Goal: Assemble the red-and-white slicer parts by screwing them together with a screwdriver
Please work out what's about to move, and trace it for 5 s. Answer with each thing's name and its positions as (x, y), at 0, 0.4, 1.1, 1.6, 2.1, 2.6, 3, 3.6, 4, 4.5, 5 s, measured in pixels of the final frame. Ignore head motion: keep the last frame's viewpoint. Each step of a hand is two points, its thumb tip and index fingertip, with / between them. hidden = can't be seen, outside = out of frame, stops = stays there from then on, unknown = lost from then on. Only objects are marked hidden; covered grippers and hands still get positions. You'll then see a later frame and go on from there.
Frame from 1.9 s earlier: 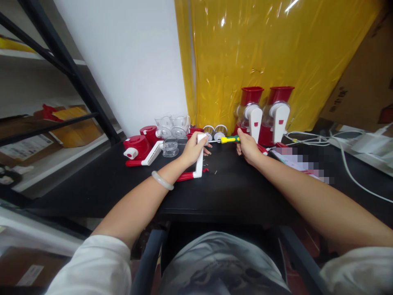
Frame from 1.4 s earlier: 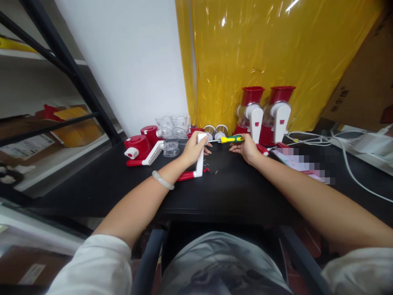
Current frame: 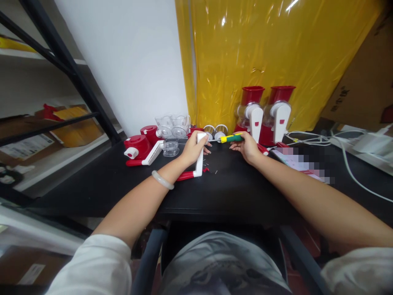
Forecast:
left hand: (209, 136)/(206, 137) (208, 136)/(205, 137) (206, 132)/(205, 136) (202, 131)/(205, 134) (199, 129)/(205, 133) (199, 130)/(205, 134) (199, 131)/(205, 134) (202, 132)/(207, 135) (203, 132)/(207, 136) (202, 131)/(205, 135) (205, 133)/(206, 136)
right hand: (240, 135)/(235, 134) (238, 131)/(237, 136) (243, 125)/(240, 139) (242, 129)/(239, 130) (241, 124)/(240, 131) (243, 125)/(241, 127) (240, 124)/(241, 130) (242, 123)/(243, 135) (244, 124)/(241, 136) (239, 131)/(241, 133) (240, 125)/(239, 136)

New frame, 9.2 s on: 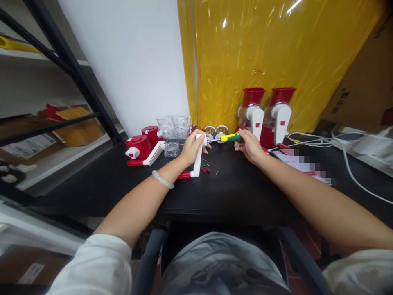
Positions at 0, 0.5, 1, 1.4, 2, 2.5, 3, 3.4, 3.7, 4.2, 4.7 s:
right hand: (238, 128)/(238, 135) (239, 128)/(239, 141) (244, 127)/(239, 142) (241, 128)/(236, 135) (238, 135)/(237, 134) (237, 134)/(237, 135) (237, 129)/(238, 140) (240, 128)/(239, 142) (243, 126)/(240, 141) (241, 136)/(241, 130) (238, 135)/(239, 132)

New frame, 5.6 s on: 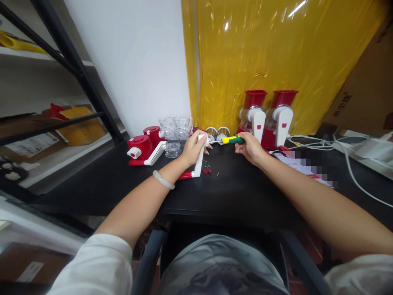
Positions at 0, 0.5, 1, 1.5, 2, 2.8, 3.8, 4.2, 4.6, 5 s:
left hand: (208, 135)/(208, 138) (209, 136)/(209, 138) (210, 138)/(211, 138) (210, 139)/(211, 138) (211, 140)/(212, 139) (212, 142)/(212, 138) (208, 136)/(209, 137) (203, 133)/(207, 136) (198, 131)/(204, 133) (199, 133)/(205, 134)
right hand: (238, 136)/(238, 135) (238, 131)/(240, 136) (239, 128)/(240, 139) (244, 129)/(239, 135) (241, 132)/(240, 134) (240, 128)/(240, 139) (244, 126)/(240, 134) (244, 131)/(243, 133) (246, 129)/(243, 134) (242, 134)/(244, 131)

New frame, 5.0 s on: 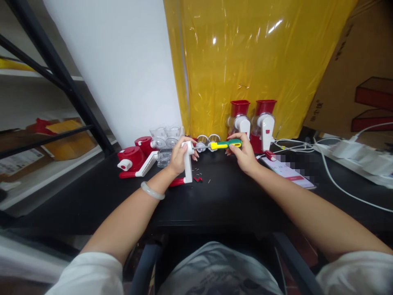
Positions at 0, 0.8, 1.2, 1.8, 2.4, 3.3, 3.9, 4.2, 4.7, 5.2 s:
white slicer crank with red grip: (188, 165) (188, 166) (189, 167) (189, 170) stops
left hand: (188, 143)/(194, 144) (192, 149)/(197, 146) (197, 156)/(200, 149) (194, 143)/(199, 147) (194, 143)/(199, 147) (197, 145)/(200, 148) (196, 145)/(200, 148) (196, 146)/(200, 149) (198, 150)/(202, 149) (201, 156)/(204, 151)
right hand: (228, 143)/(231, 139) (227, 139)/(231, 149) (229, 138)/(232, 152) (229, 145)/(230, 142) (227, 143)/(228, 144) (230, 144)/(228, 143) (229, 141)/(228, 145) (230, 139)/(229, 146) (229, 139)/(232, 151) (229, 140)/(230, 153)

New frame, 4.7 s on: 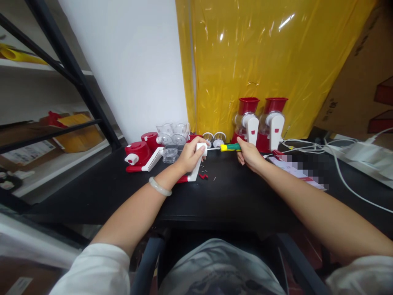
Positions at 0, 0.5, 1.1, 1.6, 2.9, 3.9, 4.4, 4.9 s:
left hand: (206, 147)/(208, 146) (208, 152)/(211, 147) (205, 141)/(209, 146) stops
right hand: (237, 136)/(239, 149) (236, 138)/(237, 151) (237, 138)/(237, 141) (235, 138)/(236, 143) stops

